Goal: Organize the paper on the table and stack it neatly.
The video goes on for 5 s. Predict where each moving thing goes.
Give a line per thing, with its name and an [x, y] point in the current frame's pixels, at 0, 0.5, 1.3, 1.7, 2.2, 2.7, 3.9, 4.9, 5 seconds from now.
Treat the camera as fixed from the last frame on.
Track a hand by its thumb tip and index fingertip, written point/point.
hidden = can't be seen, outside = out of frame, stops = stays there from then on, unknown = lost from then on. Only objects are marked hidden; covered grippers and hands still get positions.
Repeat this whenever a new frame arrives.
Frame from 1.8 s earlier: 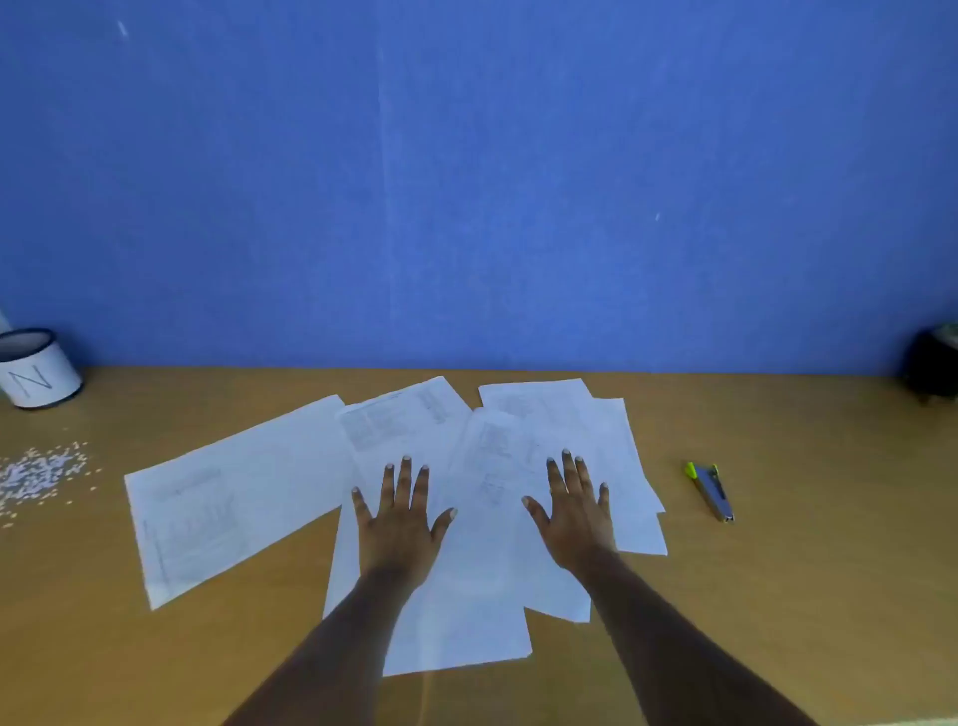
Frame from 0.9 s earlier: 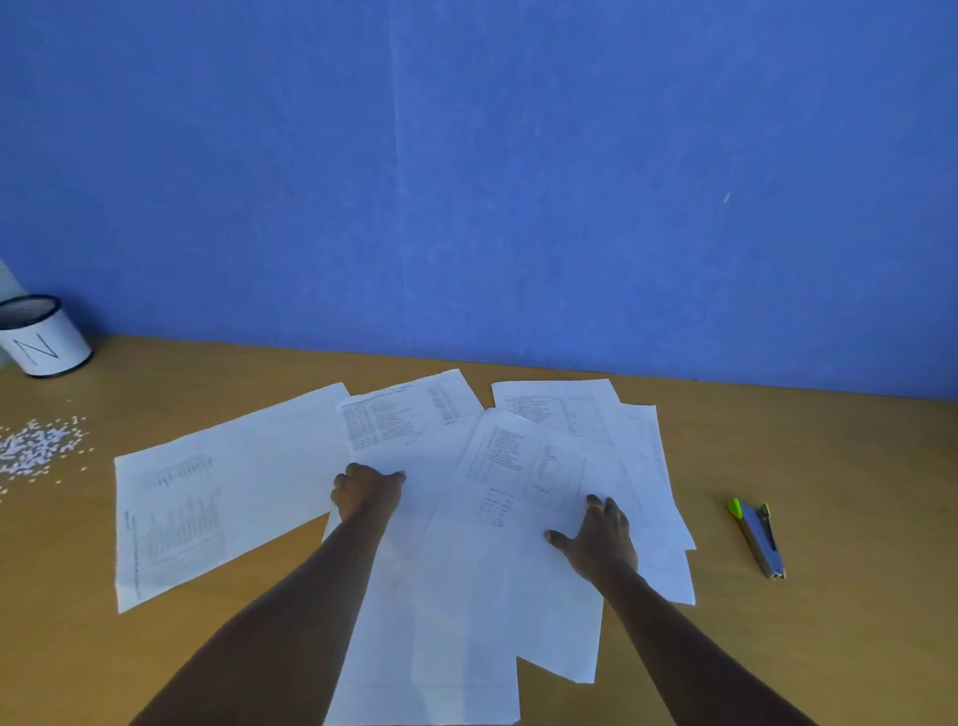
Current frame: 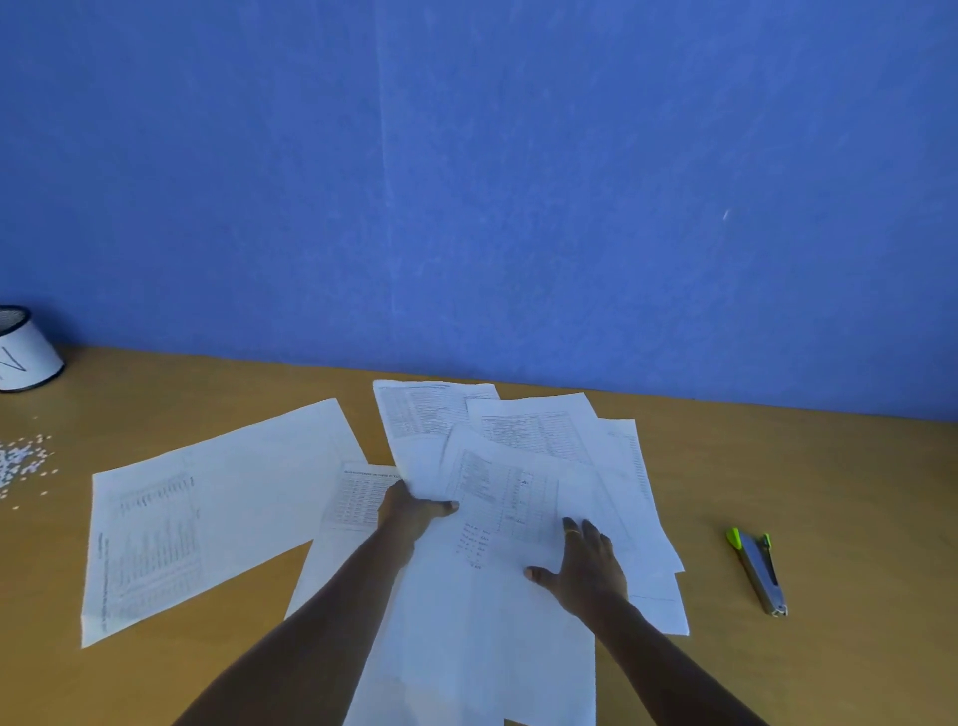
stack of printed white papers: [501, 561] [480, 551] [507, 535] [489, 509] [488, 493] [492, 556] [511, 393] [509, 440] [507, 436]
printed sheet with handwritten note: [644, 539] [644, 539] [601, 478] [548, 564] stops
left hand: [466, 512]/[438, 491] [426, 511]/[414, 498] [461, 513]/[453, 492] [457, 483]/[454, 454] [468, 471]/[467, 441] [441, 534]/[441, 495] [446, 407]/[443, 375] [453, 465]/[442, 429] [451, 458]/[439, 422]
right hand: [524, 558]/[565, 509] [598, 517]/[628, 482] [591, 524]/[583, 514] [562, 486]/[573, 501] [554, 477]/[535, 472] [553, 513]/[555, 503] [578, 425]/[587, 405] [547, 472]/[556, 446] [547, 469]/[556, 447]

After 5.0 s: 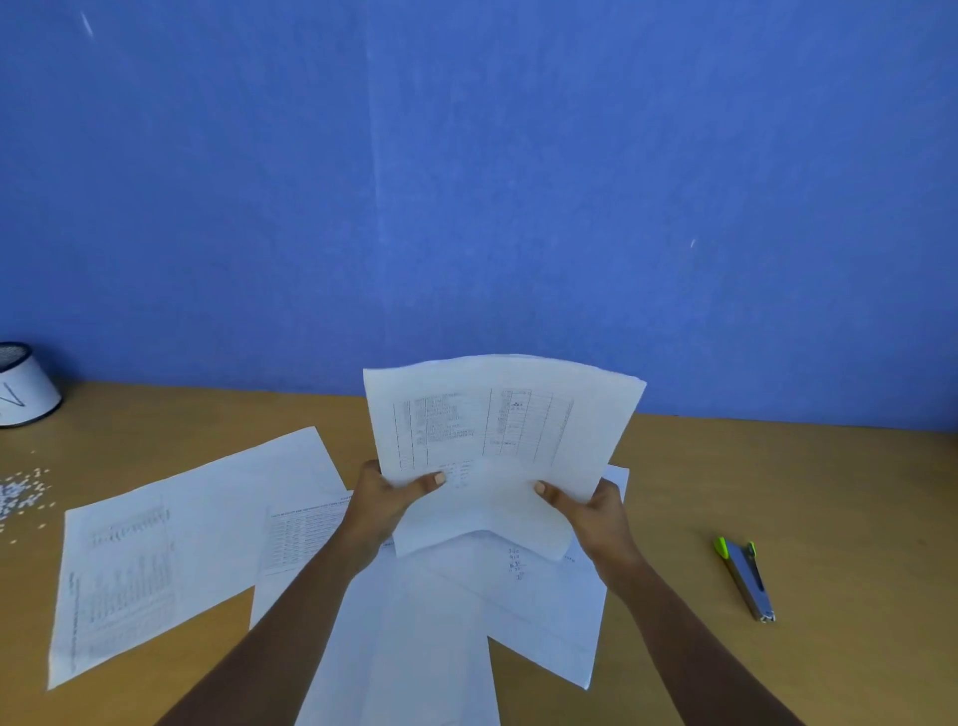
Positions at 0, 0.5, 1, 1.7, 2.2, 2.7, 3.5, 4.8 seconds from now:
stack of printed white papers: [497, 452] [498, 455] [519, 487] [601, 532] [598, 528] [597, 528] [539, 532] [538, 545]
printed sheet with handwritten note: [539, 572] [539, 572] [539, 572] [539, 572] [539, 572] [489, 513] [366, 596] [354, 615]
printed sheet with short table: [382, 614] [382, 614] [382, 614] [382, 614] [382, 614] [382, 614] outside outside
left hand: [445, 475]/[433, 441] [447, 490]/[435, 458] [423, 505]/[430, 507] [470, 571]/[435, 525] [470, 559]/[432, 517] [470, 571]/[437, 532] [297, 626]/[258, 601] [282, 640]/[243, 606]
right hand: [536, 483]/[544, 462] [539, 494]/[540, 471] [573, 502]/[570, 495] [645, 550]/[650, 558] [644, 547]/[652, 554] [640, 544]/[648, 553] [580, 551]/[582, 548] [582, 565]/[585, 563]

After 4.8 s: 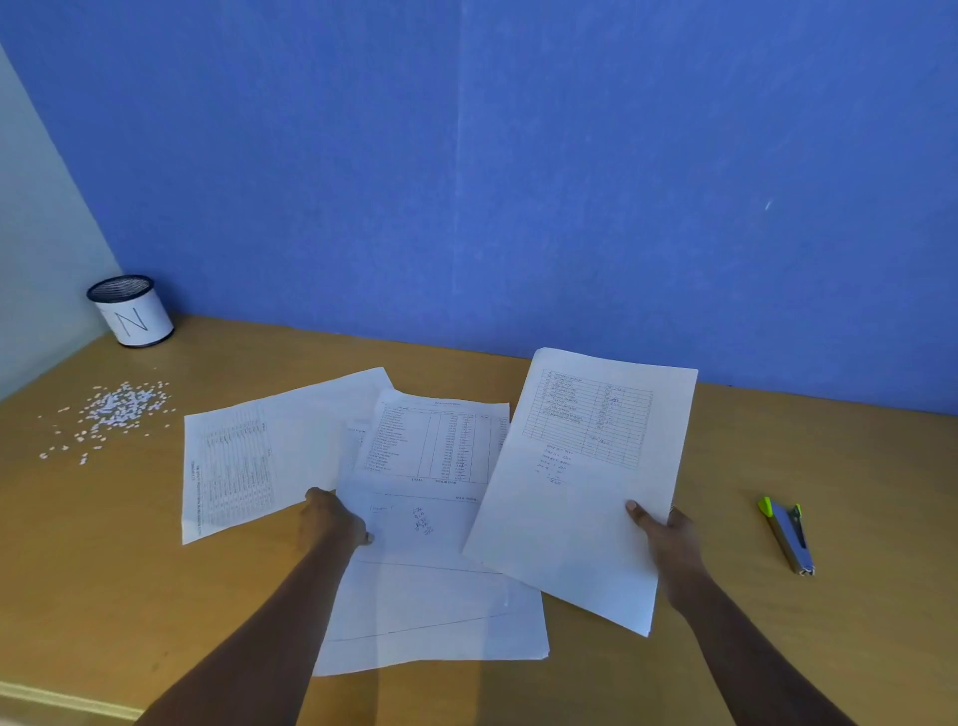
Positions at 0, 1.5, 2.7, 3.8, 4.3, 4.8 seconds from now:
stack of printed white papers: [587, 482] [540, 451] [571, 457] [559, 450] [552, 455] [556, 460]
printed sheet with long table: hidden [413, 584] [434, 543] [425, 523] hidden hidden
left hand: [361, 533]/[328, 504] [449, 482]/[466, 440] [419, 538]/[368, 506] [436, 465]/[426, 431] [479, 451]/[473, 392] [472, 445]/[475, 405]
right hand: [628, 502]/[630, 502] [583, 457]/[584, 449] [625, 477]/[625, 464] [606, 470]/[602, 460] [607, 471]/[596, 461] [609, 469]/[604, 452]

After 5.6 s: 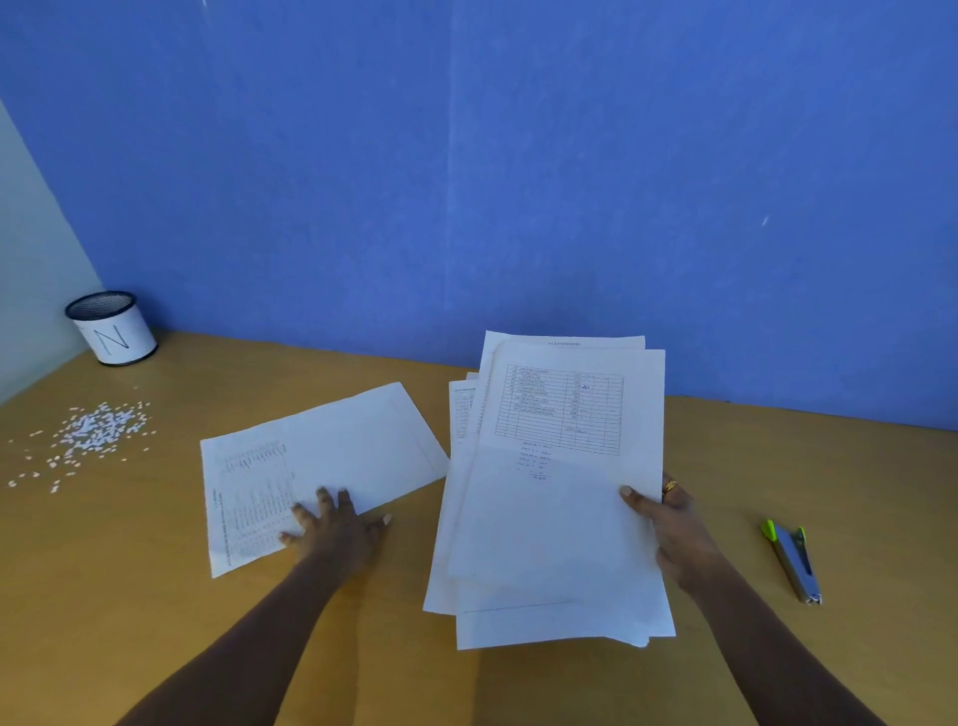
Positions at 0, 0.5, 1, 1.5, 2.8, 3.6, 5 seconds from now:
stack of printed white papers: [561, 482] [561, 484] [560, 488] [554, 486] [526, 474] [534, 441] [530, 429]
printed sheet with heading and table: [317, 472] [386, 502] [393, 590] [392, 590] hidden hidden hidden
left hand: [384, 515]/[343, 488] [395, 516]/[370, 528] [395, 550]/[342, 494] [371, 544]/[320, 490] [440, 431]/[447, 416] [468, 446]/[473, 414] [479, 422]/[480, 390]
right hand: [619, 490]/[617, 465] [615, 495]/[610, 480] [610, 492]/[610, 483] [610, 498]/[606, 481] [592, 474]/[584, 458] [586, 467]/[590, 442] [578, 420]/[589, 396]

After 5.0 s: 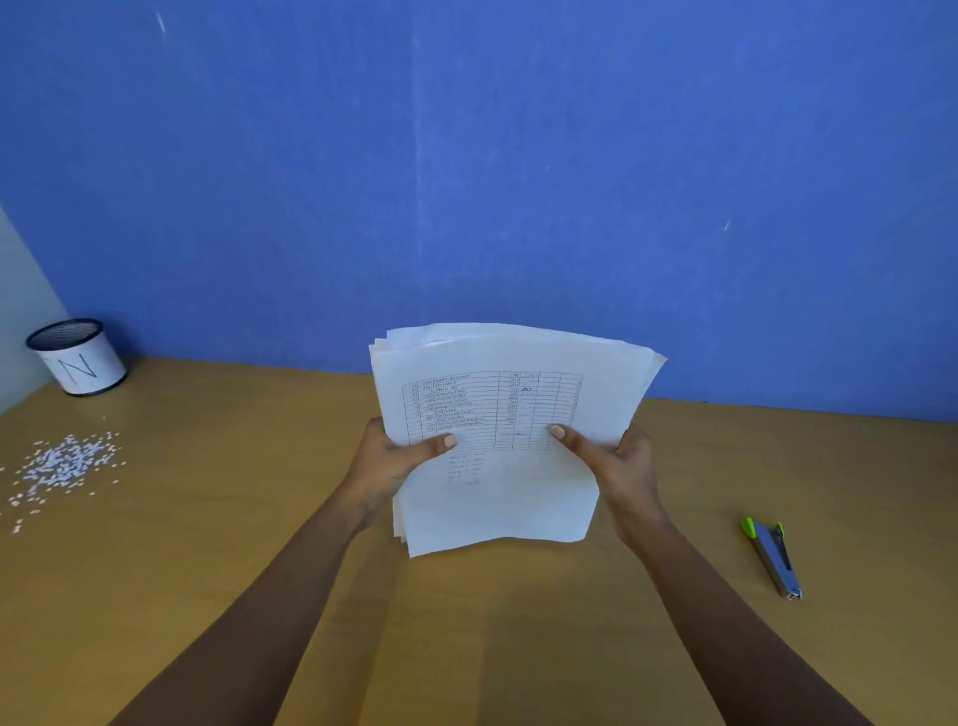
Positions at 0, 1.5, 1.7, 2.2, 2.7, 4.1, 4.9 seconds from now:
stack of printed white papers: [506, 442] [478, 450] [498, 465] [499, 472] [500, 482] [499, 504] [487, 487]
left hand: [454, 437]/[454, 405] [418, 439]/[412, 430] [366, 426]/[370, 424] [414, 476]/[410, 454] [422, 494]/[414, 462] [416, 500]/[423, 496] [424, 500]/[419, 499]
right hand: [553, 430]/[563, 405] [555, 490]/[556, 474] [580, 494]/[578, 480] [587, 476]/[589, 461] [584, 501]/[584, 474] [602, 488]/[593, 495] [596, 501]/[594, 498]

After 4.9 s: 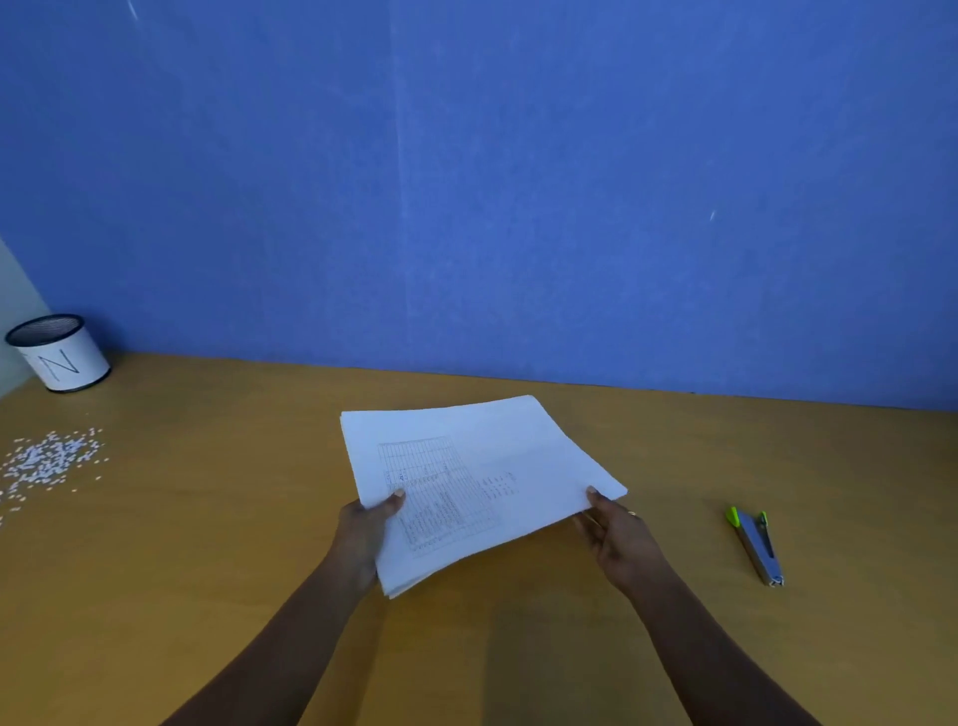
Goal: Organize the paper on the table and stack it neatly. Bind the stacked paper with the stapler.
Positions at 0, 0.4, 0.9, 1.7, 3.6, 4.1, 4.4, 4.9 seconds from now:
stack of printed white papers: [472, 479] [460, 471] [467, 466] [441, 464] hidden hidden hidden [458, 469]
blue and green stapler: [754, 543] [754, 543] [754, 543] [754, 543] hidden hidden hidden [652, 525]
left hand: [408, 493]/[404, 492] [420, 486]/[418, 488] [467, 519]/[454, 509] [476, 523]/[467, 524] unknown
right hand: [581, 492]/[579, 489] [463, 530]/[463, 518] [472, 537]/[475, 520] [480, 539]/[503, 514] unknown

